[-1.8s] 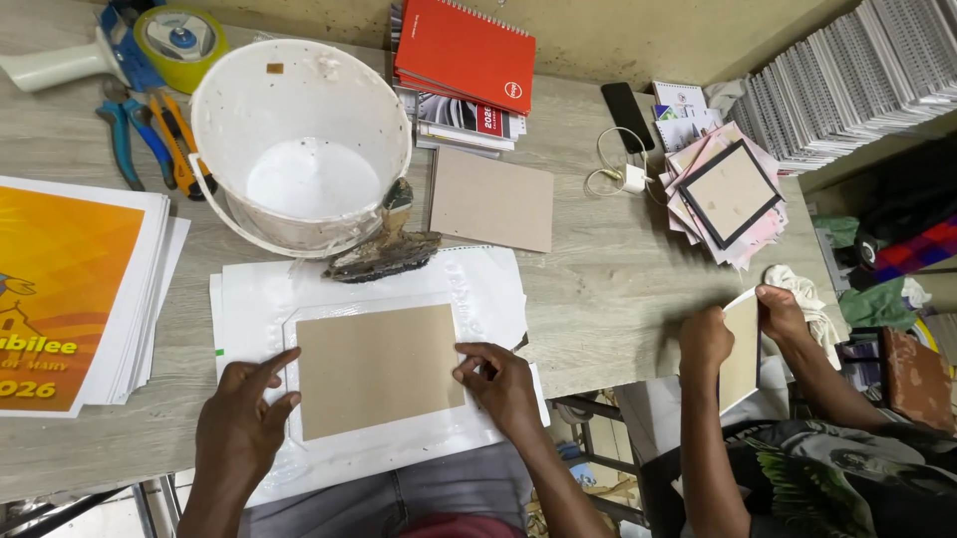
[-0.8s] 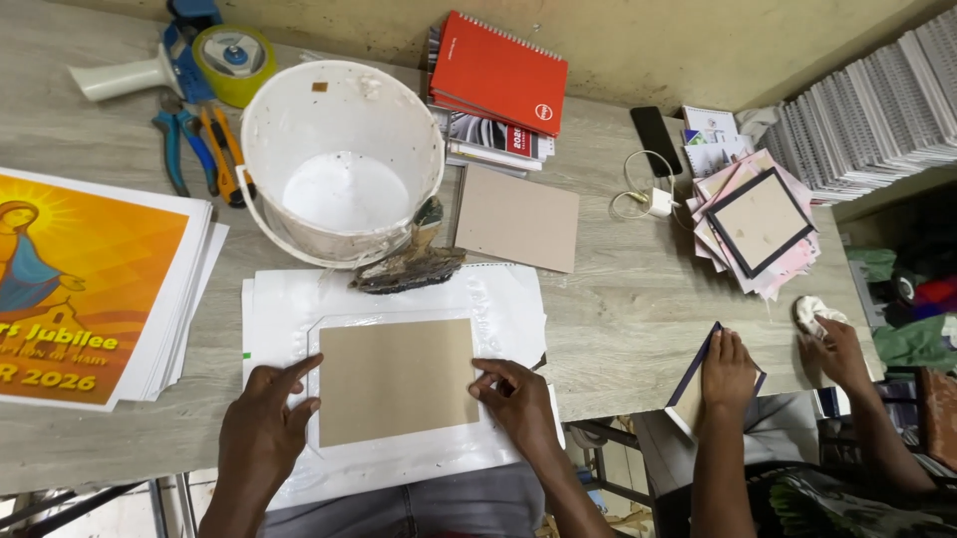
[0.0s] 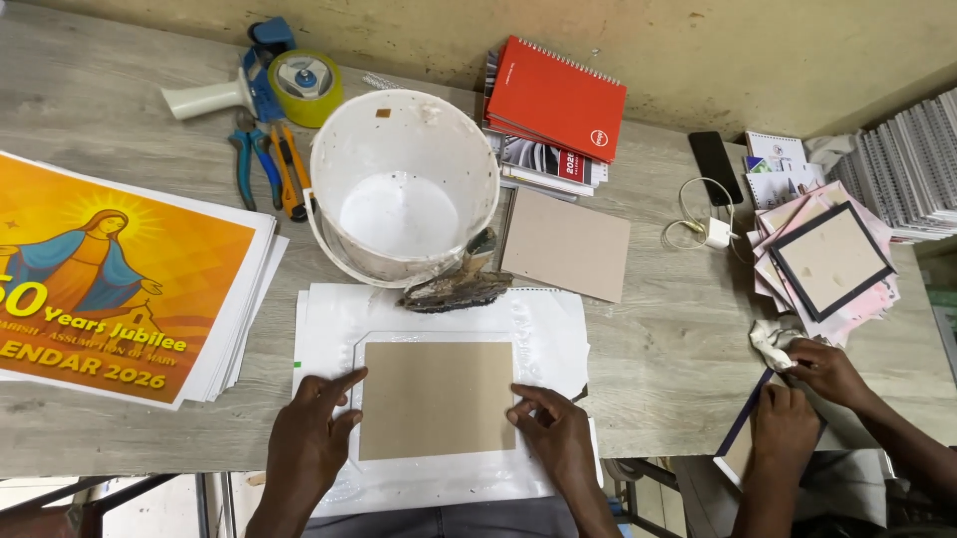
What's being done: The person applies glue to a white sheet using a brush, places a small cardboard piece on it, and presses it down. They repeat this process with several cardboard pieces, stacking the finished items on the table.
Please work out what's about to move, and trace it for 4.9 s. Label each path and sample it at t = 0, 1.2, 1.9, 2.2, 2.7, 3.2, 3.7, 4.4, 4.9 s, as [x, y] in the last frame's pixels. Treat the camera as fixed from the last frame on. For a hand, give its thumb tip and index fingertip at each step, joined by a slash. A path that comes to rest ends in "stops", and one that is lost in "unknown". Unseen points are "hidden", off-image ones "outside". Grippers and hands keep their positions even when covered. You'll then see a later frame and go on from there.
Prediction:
wide glue brush: [459, 282] [459, 282] [459, 282] [459, 282] [523, 378] [456, 500] [493, 362] [450, 298] [450, 298]
left hand: [355, 409]/[362, 372] [354, 413]/[362, 374] [347, 425]/[371, 377] [432, 421]/[436, 408] [390, 430]/[430, 410] [390, 421]/[430, 402] [280, 431]/[293, 411] [290, 427]/[298, 413] [304, 444]/[314, 428]
right hand: [510, 414]/[511, 388] [509, 417]/[511, 392] [527, 432]/[494, 403] [473, 377]/[463, 365] [505, 405]/[518, 368] [432, 516]/[428, 514] [489, 383]/[496, 363] [423, 490]/[425, 447] [429, 480]/[428, 455]

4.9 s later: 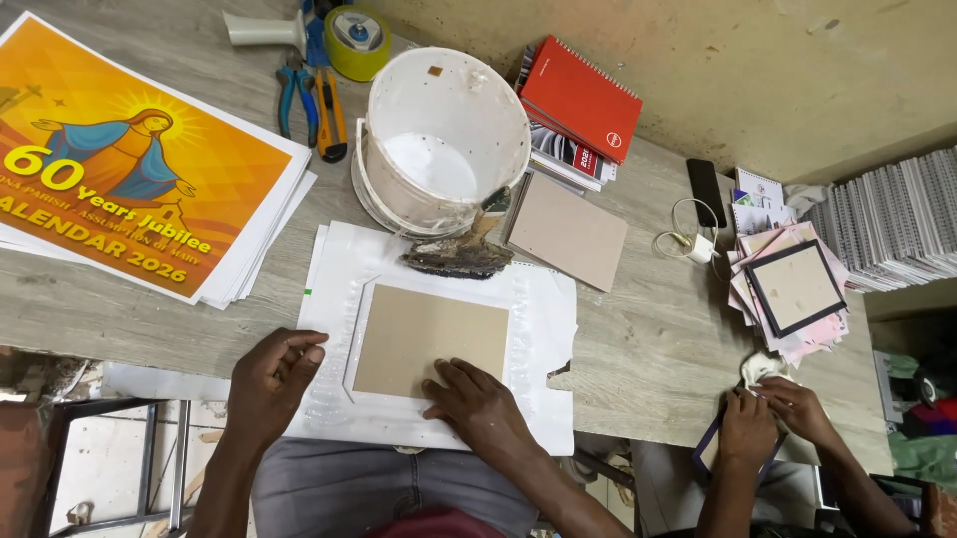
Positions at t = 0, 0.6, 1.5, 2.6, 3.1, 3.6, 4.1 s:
cardboard piece with navy and white cover sheet: [431, 345] [431, 345] [431, 345] [436, 349] [471, 321] [566, 380] [497, 409]
left hand: [317, 351]/[325, 342] [417, 411]/[427, 373] [418, 411]/[432, 374] [410, 415]/[432, 404] [409, 424]/[419, 404] [497, 422]/[534, 418] [447, 408]/[427, 360]
right hand: [424, 409]/[428, 385] [431, 405]/[432, 382] [440, 412]/[443, 380] [422, 397]/[424, 384] [505, 394]/[505, 382] [642, 417]/[624, 401] [578, 422]/[586, 389]

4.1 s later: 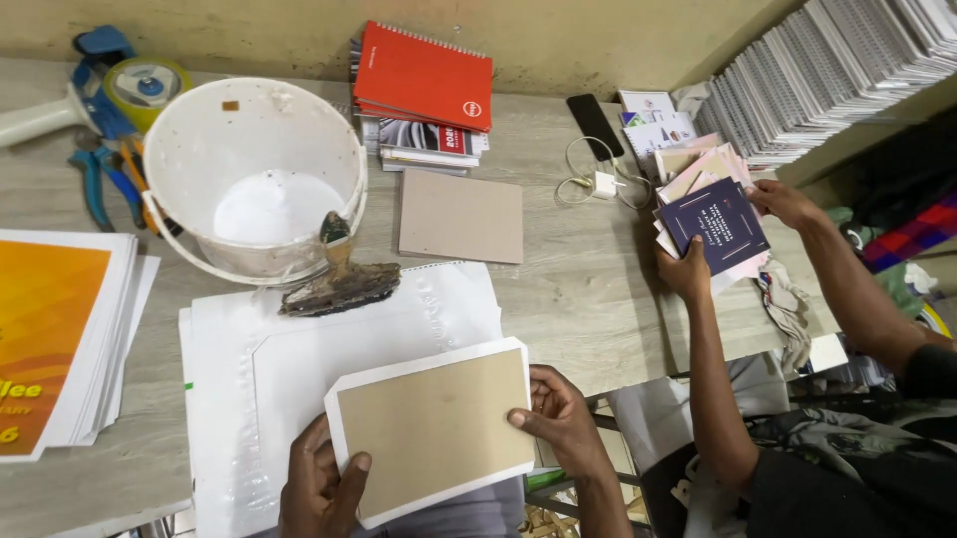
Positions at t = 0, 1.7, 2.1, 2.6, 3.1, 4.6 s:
cardboard piece with navy and white cover sheet: [435, 429] [576, 345] [576, 345] [576, 345] [576, 345] [587, 339]
left hand: [365, 460]/[338, 412] [154, 439]/[186, 455] [160, 433]/[174, 490] [171, 436]/[177, 504] [164, 446]/[170, 497] [134, 442]/[169, 451]
right hand: [513, 415]/[517, 376] [485, 358]/[479, 350] [475, 357]/[469, 352] [474, 356]/[467, 353] [474, 360]/[471, 352] [619, 276]/[604, 249]

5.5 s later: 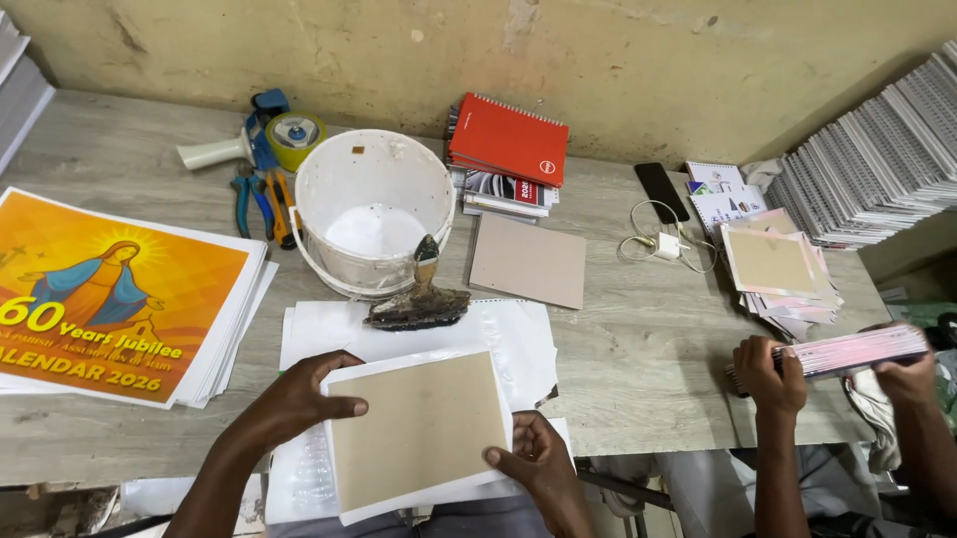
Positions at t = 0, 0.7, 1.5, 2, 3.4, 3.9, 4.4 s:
cardboard piece with navy and white cover sheet: [419, 430] [416, 406] [419, 420] [411, 405] stops
left hand: [367, 406]/[370, 371] [364, 384]/[366, 348] [368, 387]/[370, 370] [362, 371]/[365, 345] [366, 374]/[374, 353] [387, 378]/[396, 359] [406, 383]/[418, 362]
right hand: [487, 450]/[511, 438] [476, 407]/[494, 373] [471, 399]/[468, 367] [442, 367]/[445, 338] [425, 388]/[446, 348] [433, 380]/[425, 355] [433, 386]/[426, 365]

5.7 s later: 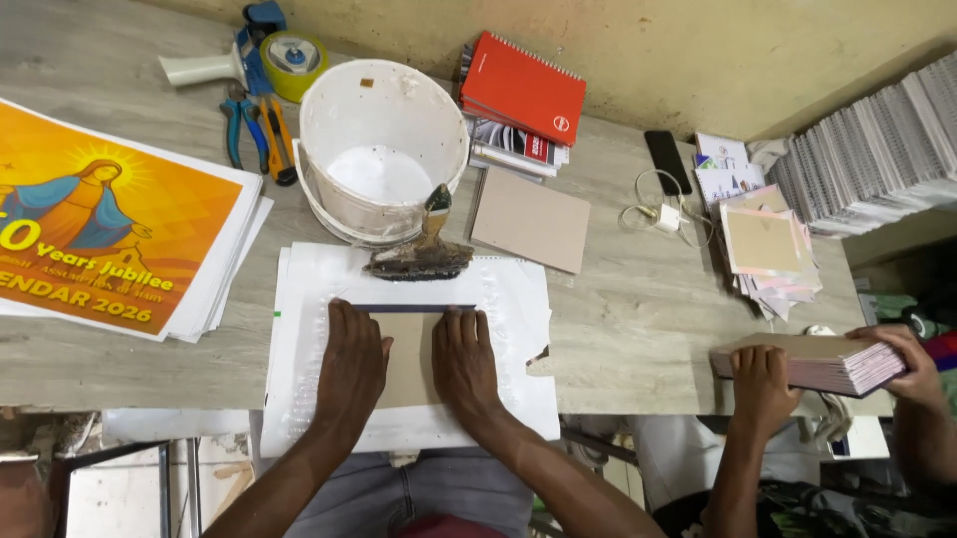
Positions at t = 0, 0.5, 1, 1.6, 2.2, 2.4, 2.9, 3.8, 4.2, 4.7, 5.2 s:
cardboard piece with navy and white cover sheet: [405, 359] [407, 357] [405, 356] [405, 356] [403, 355] [403, 355] [424, 357] [409, 386] [405, 368] stops
left hand: [396, 341]/[356, 329] [391, 336]/[364, 296] [393, 343]/[347, 306] [412, 386]/[385, 374] [388, 422]/[406, 392] [390, 400]/[409, 385] [369, 402]/[320, 387] [383, 362]/[405, 318] [368, 340]/[381, 307] [366, 342]/[369, 310] [365, 341]/[352, 308]
right hand: [446, 353]/[448, 319] [444, 344]/[438, 304] [447, 344]/[455, 308] [420, 308]/[424, 298] [402, 302]/[418, 303] [395, 302]/[418, 303] [439, 302]/[446, 314] [428, 352]/[430, 335] [438, 343]/[435, 307] [425, 351]/[437, 318] [449, 356]/[469, 315]

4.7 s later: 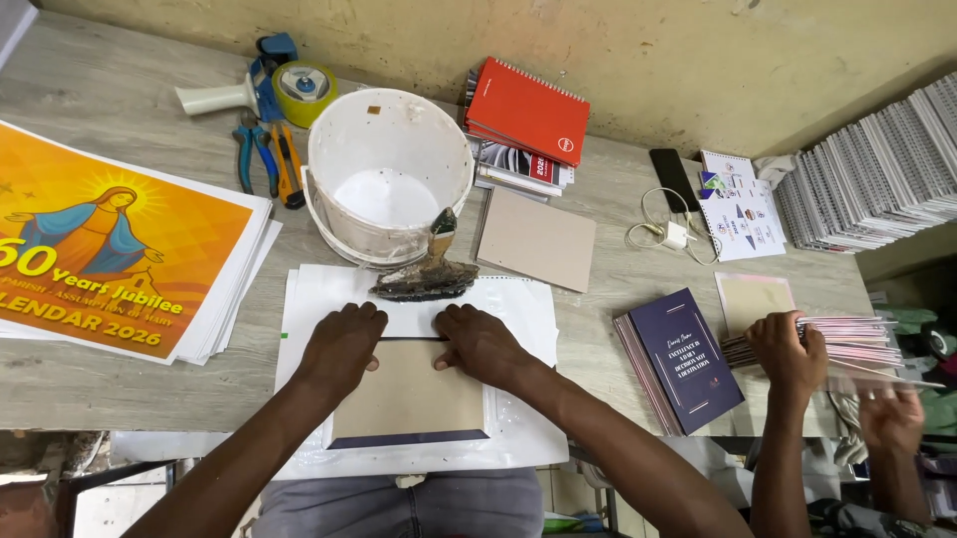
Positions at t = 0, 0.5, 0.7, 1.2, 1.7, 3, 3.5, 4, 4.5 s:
left hand: [374, 362]/[377, 329] [373, 361]/[361, 328] [374, 361]/[360, 326] [384, 358]/[395, 335] [373, 362]/[373, 332] [418, 371]/[423, 339] [415, 372]/[399, 331] [416, 382]/[382, 329] [414, 386]/[403, 332]
right hand: [433, 371]/[445, 338] [457, 376]/[478, 334] [471, 360]/[481, 334] [464, 362]/[464, 319] [456, 361]/[459, 335] [426, 371]/[425, 328] [425, 382]/[458, 335] [425, 384]/[462, 340] [433, 387]/[411, 346]

